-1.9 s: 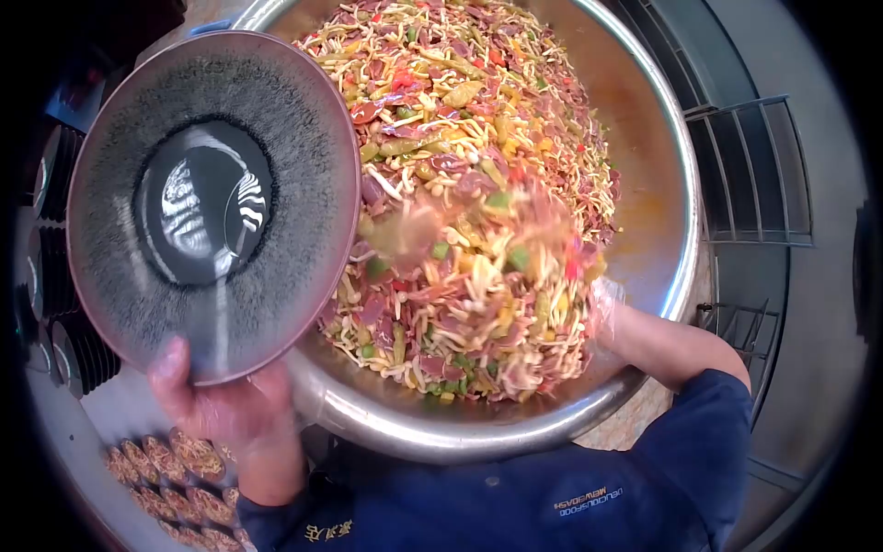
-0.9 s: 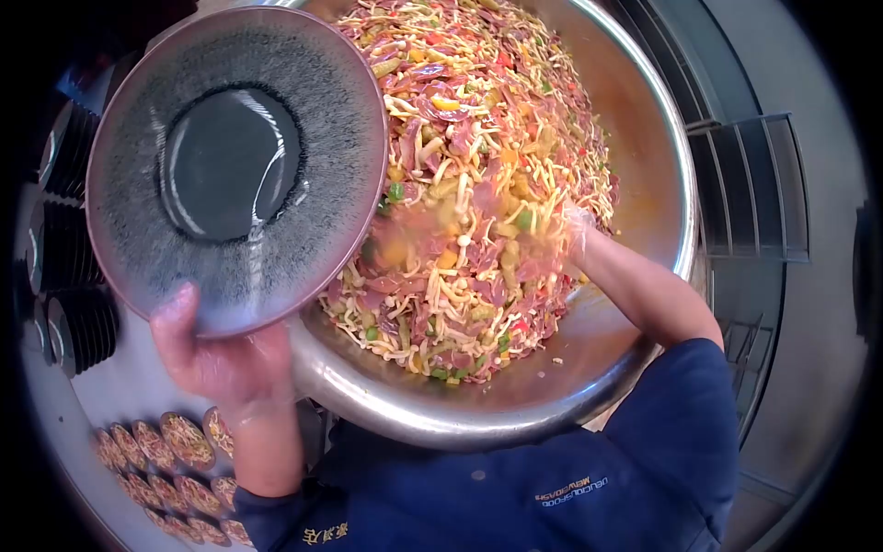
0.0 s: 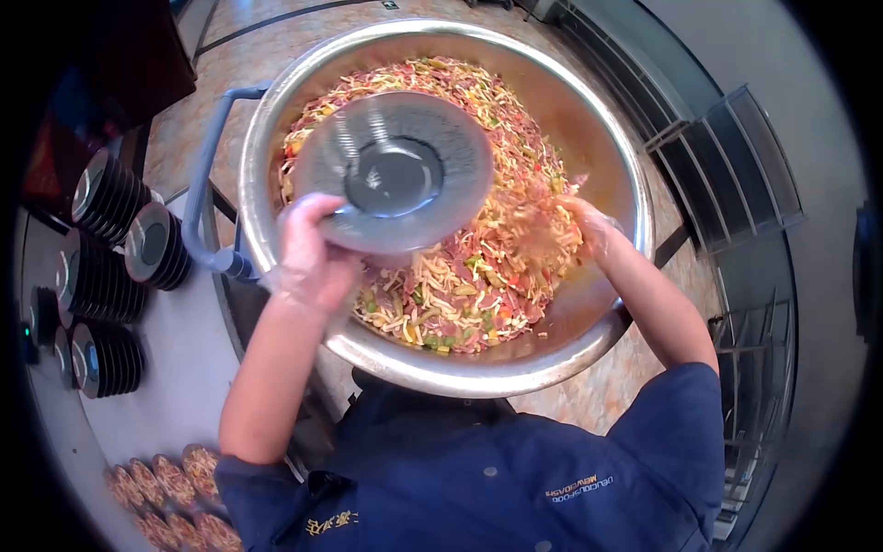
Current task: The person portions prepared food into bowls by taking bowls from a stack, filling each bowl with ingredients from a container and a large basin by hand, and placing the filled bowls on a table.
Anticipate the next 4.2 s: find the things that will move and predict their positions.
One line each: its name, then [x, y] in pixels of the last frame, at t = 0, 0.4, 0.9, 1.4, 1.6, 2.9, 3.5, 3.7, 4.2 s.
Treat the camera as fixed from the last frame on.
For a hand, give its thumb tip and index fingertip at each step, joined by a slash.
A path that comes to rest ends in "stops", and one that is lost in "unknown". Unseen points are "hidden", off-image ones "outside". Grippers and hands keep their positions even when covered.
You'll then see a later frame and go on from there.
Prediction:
gray glazed bowl: [393, 174] [407, 181] [349, 205] [362, 211] [376, 202] [384, 201] [377, 214] [380, 232] [414, 394]
left hand: [334, 196]/[348, 188] [375, 153]/[405, 153] [346, 155]/[398, 155] [350, 155]/[400, 155] [349, 155]/[397, 154] [351, 156]/[393, 152] [334, 156]/[383, 164] [292, 179]/[349, 159] [288, 366]/[320, 298]
right hand: [551, 200]/[539, 205] [600, 109]/[570, 96] [420, 168]/[405, 129] [470, 160]/[452, 144] [497, 132]/[477, 124] [507, 157]/[476, 112] [559, 115]/[544, 110] [517, 277]/[495, 241] [570, 213]/[569, 210]

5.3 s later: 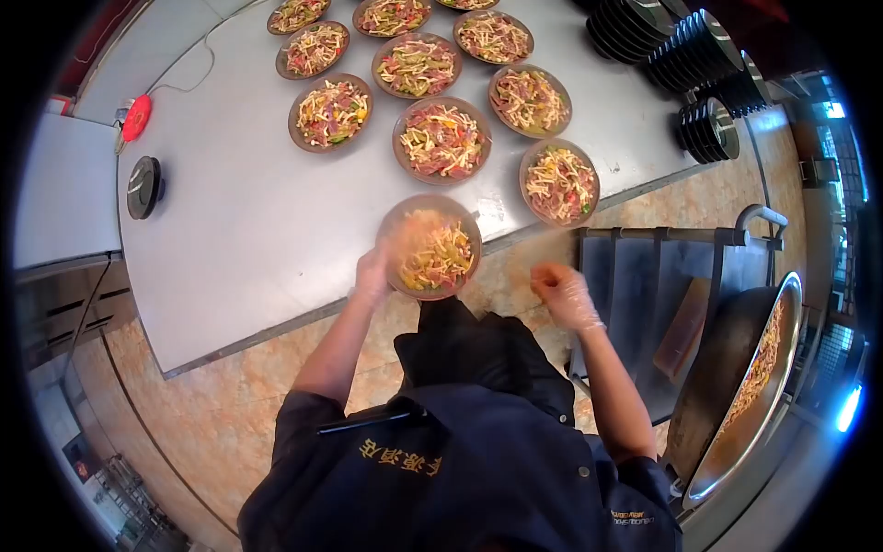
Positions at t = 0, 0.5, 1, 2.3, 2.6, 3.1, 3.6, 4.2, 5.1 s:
gray glazed bowl: [429, 247] [473, 232] [474, 233] [482, 227] stops
left hand: [385, 242]/[398, 244] [434, 208]/[444, 209] [432, 179]/[437, 176] [616, 192]/[613, 170] [486, 132]/[461, 119] [412, 170]/[414, 171] [406, 162]/[405, 165] [385, 33]/[380, 23] [562, 209]/[566, 185]
right hand: [535, 284]/[537, 270] [499, 281]/[497, 280] [507, 268]/[501, 279] [759, 408]/[758, 405] [755, 409]/[757, 406] [772, 363]/[772, 361] [777, 335]/[780, 336] [721, 229]/[726, 233] [755, 377]/[761, 370]

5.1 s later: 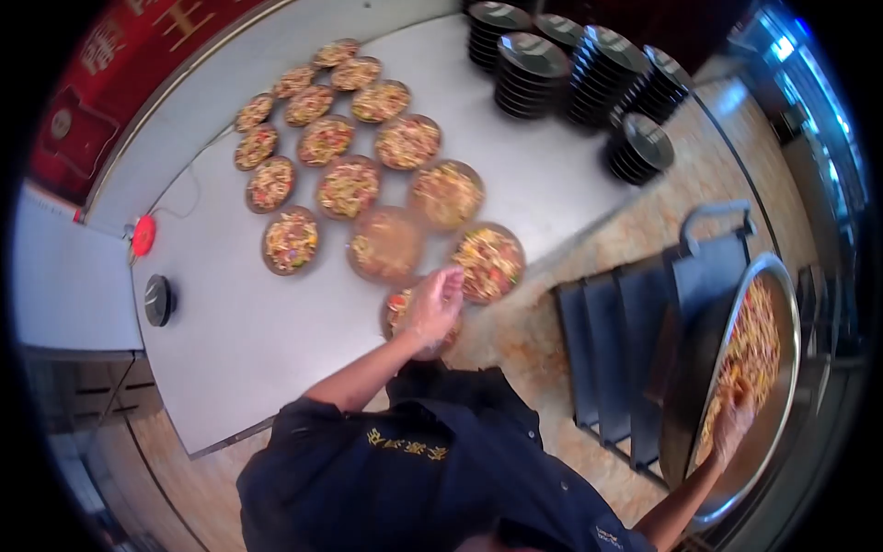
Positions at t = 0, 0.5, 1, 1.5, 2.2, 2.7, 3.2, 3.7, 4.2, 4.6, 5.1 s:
gray glazed bowl: [647, 142] [647, 142] [639, 145] [596, 169] [589, 178] [564, 163] [576, 150] [748, 221] [774, 381] [775, 391] [778, 380]
short stack of dark bowls: [639, 150] [639, 150] [635, 154] [589, 176] [569, 189] stops
left hand: [459, 296]/[458, 274] [619, 197]/[617, 192] [611, 170]/[612, 169] [560, 195]/[562, 192] [560, 172]/[541, 174] [541, 142]/[533, 128] [555, 127]/[550, 131] [735, 220]/[748, 183] [789, 350]/[776, 357] [785, 357]/[779, 365] [783, 342]/[778, 350]
right hand: [731, 390]/[739, 380] [704, 410]/[730, 390] [699, 408]/[721, 393] [696, 421]/[721, 404] [751, 392]/[761, 380] [720, 467]/[711, 475] [748, 413]/[733, 411] [744, 427]/[738, 420] [786, 450]/[784, 441] [784, 389]/[790, 379] [785, 429]/[789, 422]

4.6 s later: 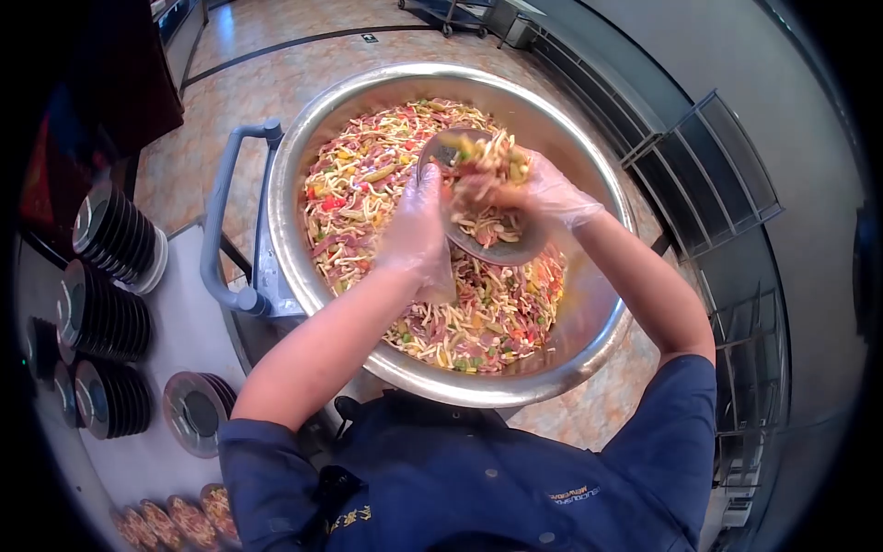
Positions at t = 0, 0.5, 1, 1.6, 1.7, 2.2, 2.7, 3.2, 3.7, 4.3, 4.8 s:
gray glazed bowl: [483, 197] [467, 183] [449, 179] [465, 193] [470, 197] [472, 264] outside outside outside hidden hidden
left hand: [429, 172]/[445, 168] [404, 168]/[420, 162] [382, 160]/[408, 160] [407, 167]/[425, 164] [410, 168]/[422, 170] [376, 260]/[374, 235] outside outside outside [192, 455]/[190, 451] [200, 434]/[204, 431]
right hand: [485, 194]/[475, 161] [560, 176]/[552, 159] [508, 278]/[503, 256] [461, 161]/[468, 151] [461, 160]/[465, 157] [555, 207]/[548, 190] [551, 296]/[532, 279] [512, 323]/[502, 308] [513, 299]/[507, 248] [489, 237]/[490, 246] [501, 237]/[491, 245]

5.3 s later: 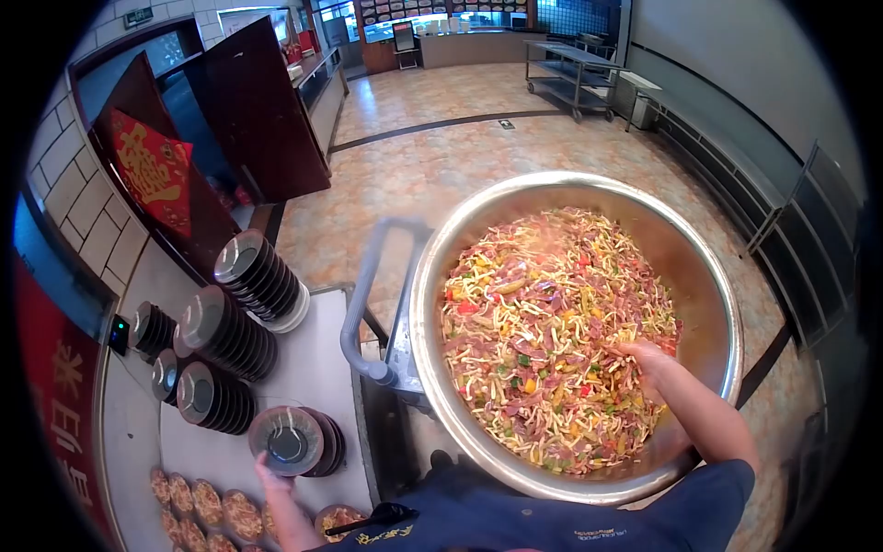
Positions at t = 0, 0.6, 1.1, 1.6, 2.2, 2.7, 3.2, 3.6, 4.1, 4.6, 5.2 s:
gray glazed bowl: [286, 442] [380, 304] [577, 331] [563, 308] [566, 311] [557, 323] [556, 319] [550, 316] [549, 317] [535, 316] [513, 314]
left hand: [266, 453]/[275, 446] [307, 306]/[333, 288] [541, 294]/[572, 302] [513, 288]/[537, 294] [523, 289]/[536, 293] [527, 291]/[549, 299] [525, 292]/[547, 299] [523, 292]/[541, 298] [522, 292]/[540, 298] [520, 291]/[540, 298] [516, 290]/[547, 300]
right hand: [613, 346]/[607, 349] [656, 300]/[645, 295] [577, 345]/[578, 308] [607, 388]/[620, 340] [626, 391]/[625, 381] [570, 331]/[566, 305] [658, 318]/[650, 310] [571, 415]/[573, 391] [531, 423]/[539, 393] [615, 388]/[616, 385] [567, 295]/[566, 294]

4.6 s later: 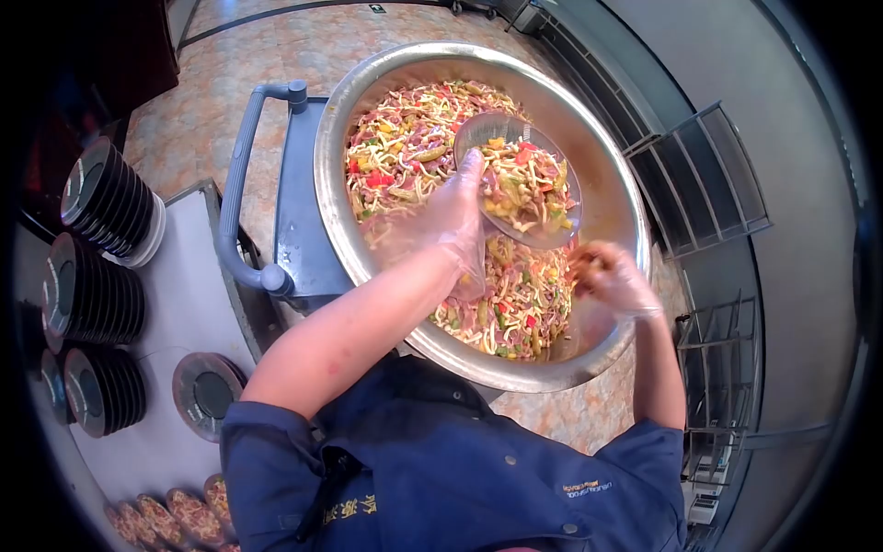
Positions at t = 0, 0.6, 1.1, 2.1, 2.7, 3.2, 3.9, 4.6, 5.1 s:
gray glazed bowl: [517, 181] [496, 169] [566, 259] outside outside outside outside hidden hidden
left hand: [477, 153]/[481, 165] [473, 151]/[495, 168] [488, 202]/[504, 205] outside outside outside outside outside outside
right hand: [576, 265]/[573, 262] [542, 161]/[537, 160] [573, 235]/[560, 206] outside outside/[419, 546] outside outside outside/[435, 545] [554, 494]/[549, 486]

